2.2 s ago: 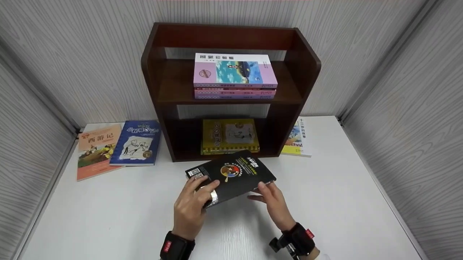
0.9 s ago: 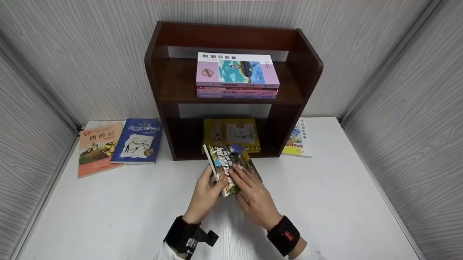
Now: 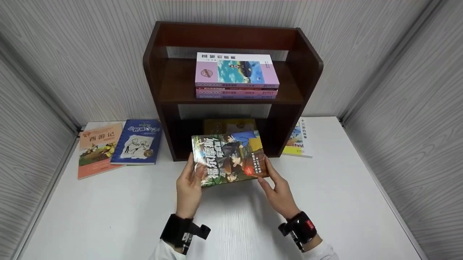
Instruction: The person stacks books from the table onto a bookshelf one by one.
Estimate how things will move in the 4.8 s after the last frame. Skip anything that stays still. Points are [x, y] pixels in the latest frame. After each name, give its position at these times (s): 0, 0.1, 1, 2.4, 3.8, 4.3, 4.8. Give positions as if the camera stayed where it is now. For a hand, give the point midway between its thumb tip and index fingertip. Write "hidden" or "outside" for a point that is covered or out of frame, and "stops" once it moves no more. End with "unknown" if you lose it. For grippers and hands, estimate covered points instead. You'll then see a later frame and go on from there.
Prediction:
dark comic-cover book: [229, 158] [230, 158] [233, 145] [231, 137] stops
left hand: [195, 156] [196, 157] [210, 147] [210, 144] stops
right hand: [259, 162] [258, 162] [256, 152] [255, 143] stops

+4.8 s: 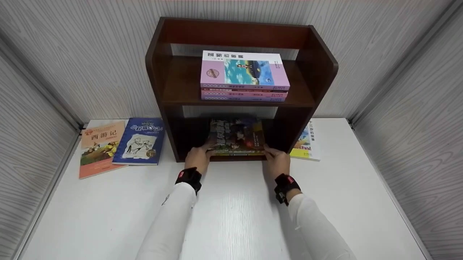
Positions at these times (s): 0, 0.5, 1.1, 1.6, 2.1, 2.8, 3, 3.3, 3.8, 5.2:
blue Wimpy Kid book: [140, 141] [140, 141] [140, 141] [140, 141] [141, 140] [138, 143] [137, 148] [136, 159] [142, 179] [243, 177]
left hand: [212, 145] [210, 141] [193, 151] [133, 148] [121, 154] [118, 155] [116, 158] [112, 172] [118, 197] [226, 190]
right hand: [261, 146] [260, 144] [261, 152] [258, 171] [258, 180] stops

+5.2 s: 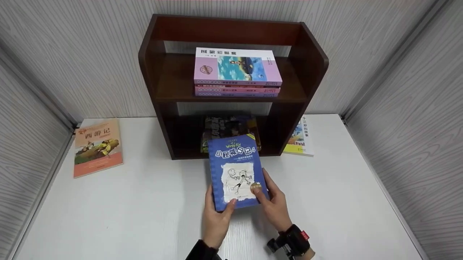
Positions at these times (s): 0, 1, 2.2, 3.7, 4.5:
blue Wimpy Kid book: [238, 173] [246, 186] [228, 169] [246, 92] [240, 73]
left hand: [221, 185] [214, 173] [191, 166] [204, 94] [203, 71]
right hand: [255, 173] [265, 167] [254, 171] [283, 103] [272, 76]

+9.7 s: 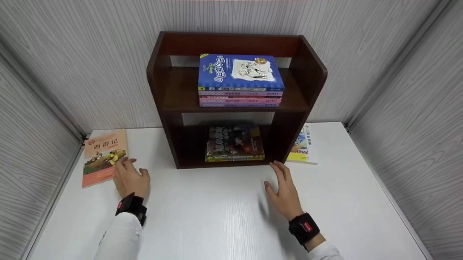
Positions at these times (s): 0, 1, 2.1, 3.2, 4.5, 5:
peach Journey to the West book: [106, 157] [116, 163] [124, 165] [144, 181] [205, 201] [220, 198]
left hand: [136, 161] [130, 172] [131, 174] [155, 184] [225, 202] [223, 194]
right hand: [265, 168] [266, 182] [265, 182] [256, 186] [226, 193] [241, 186]

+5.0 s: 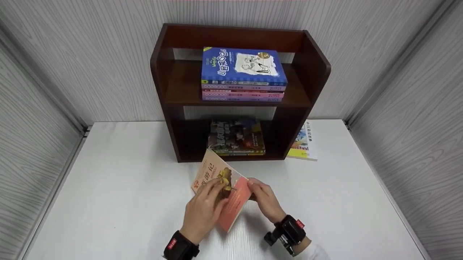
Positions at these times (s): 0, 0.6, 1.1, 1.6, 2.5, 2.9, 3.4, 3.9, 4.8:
peach Journey to the West book: [222, 190] [236, 183] [235, 180] [226, 168] [237, 156] [236, 145] [236, 142] [236, 139] [235, 134]
left hand: [224, 188] [204, 167] [200, 166] [193, 164] [213, 159] [214, 147] [215, 144] [212, 142] [208, 143]
right hand: [242, 180] [264, 169] [269, 160] [257, 172] [263, 162] [259, 152] [258, 147] stops

